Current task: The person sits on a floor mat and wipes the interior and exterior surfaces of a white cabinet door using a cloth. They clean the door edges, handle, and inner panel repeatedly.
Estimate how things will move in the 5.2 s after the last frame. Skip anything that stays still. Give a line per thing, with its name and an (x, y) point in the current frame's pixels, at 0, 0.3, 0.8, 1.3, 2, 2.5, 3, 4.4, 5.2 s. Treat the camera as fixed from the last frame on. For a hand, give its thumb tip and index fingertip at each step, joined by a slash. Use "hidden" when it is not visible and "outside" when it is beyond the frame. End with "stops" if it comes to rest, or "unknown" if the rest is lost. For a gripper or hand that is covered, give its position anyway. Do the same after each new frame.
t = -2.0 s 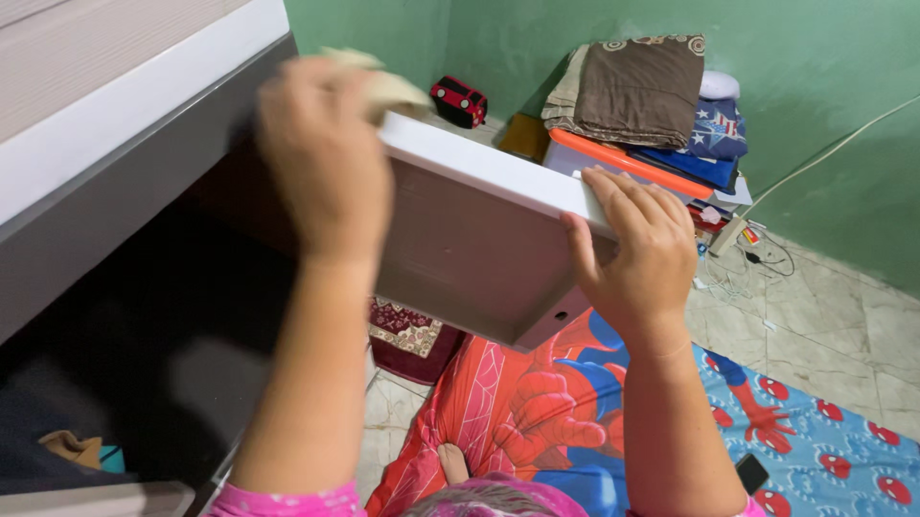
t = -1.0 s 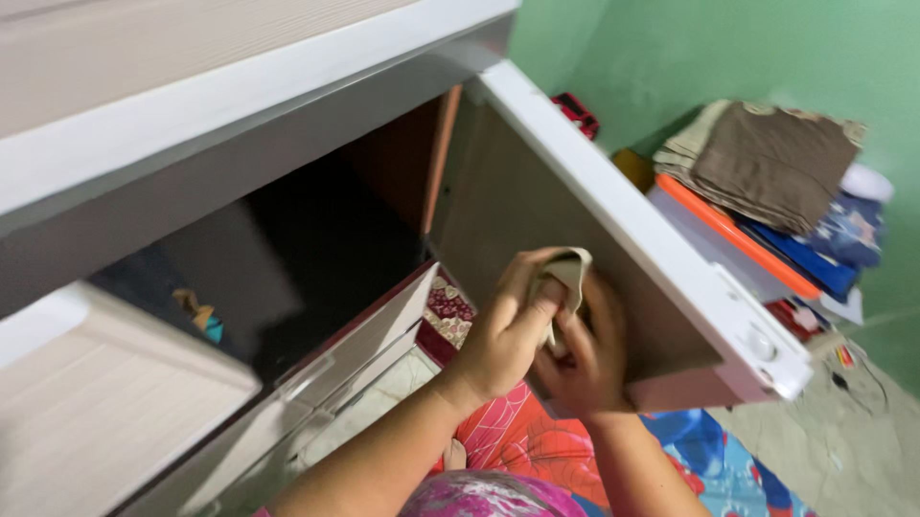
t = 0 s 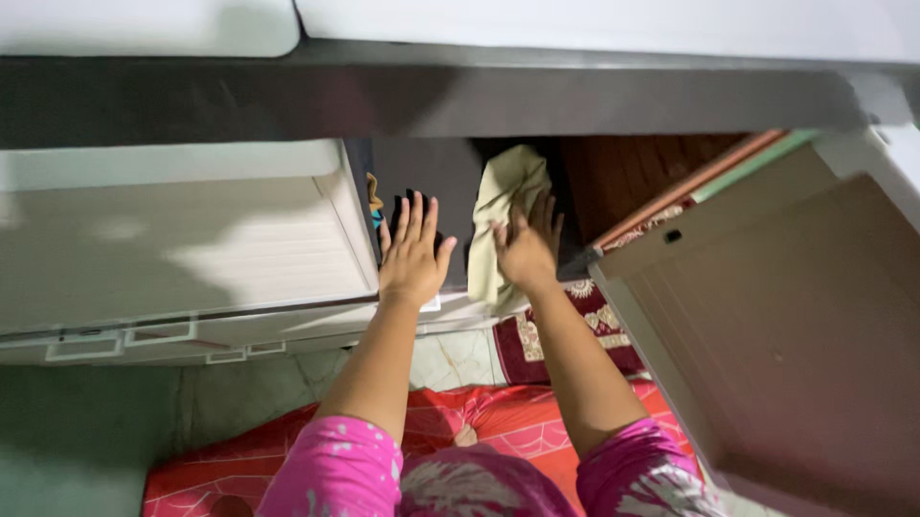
beige cleaning cloth: (503, 215) (445, 248) (449, 163) (507, 164) (467, 157) (511, 163) (485, 218) (455, 133) (430, 147)
left hand: (452, 239)/(429, 198) (458, 247)/(428, 195) (471, 254)/(436, 194) (473, 254)/(439, 191) (470, 261)/(439, 190) (472, 257)/(445, 187) (466, 252)/(437, 183) (461, 152)/(461, 125) (470, 131)/(471, 124)
right hand: (494, 221)/(521, 187) (453, 254)/(460, 221) (456, 194)/(456, 166) (503, 178)/(505, 163) (465, 202)/(464, 176) (513, 192)/(527, 160) (516, 235)/(507, 218) (557, 206)/(577, 170) (564, 210)/(584, 164)

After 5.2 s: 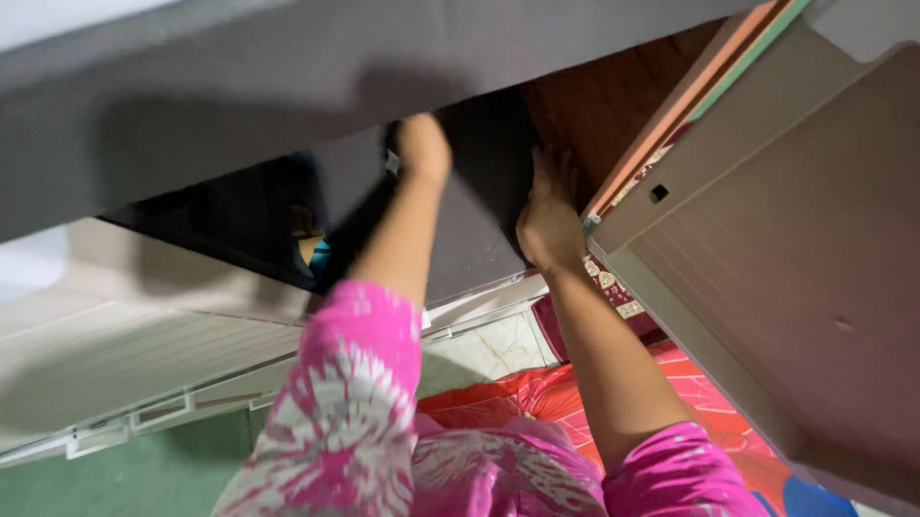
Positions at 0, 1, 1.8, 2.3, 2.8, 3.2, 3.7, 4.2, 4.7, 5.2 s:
beige cleaning cloth: (392, 162) (554, 339) (431, 279) (602, 379) outside outside outside outside hidden hidden
left hand: (430, 138)/(431, 131) (548, 335)/(563, 305) (414, 232)/(398, 202) (437, 251)/(414, 213) (566, 291)/(567, 238) outside (672, 430)/(680, 350) (461, 484)/(436, 424) outside/(243, 508) outside
right hand: (533, 200)/(542, 148) (543, 356)/(549, 321) (455, 323)/(433, 306) (682, 436)/(635, 377) outside outside (707, 476)/(726, 415) (464, 464)/(438, 410) (330, 493)/(278, 466) outside

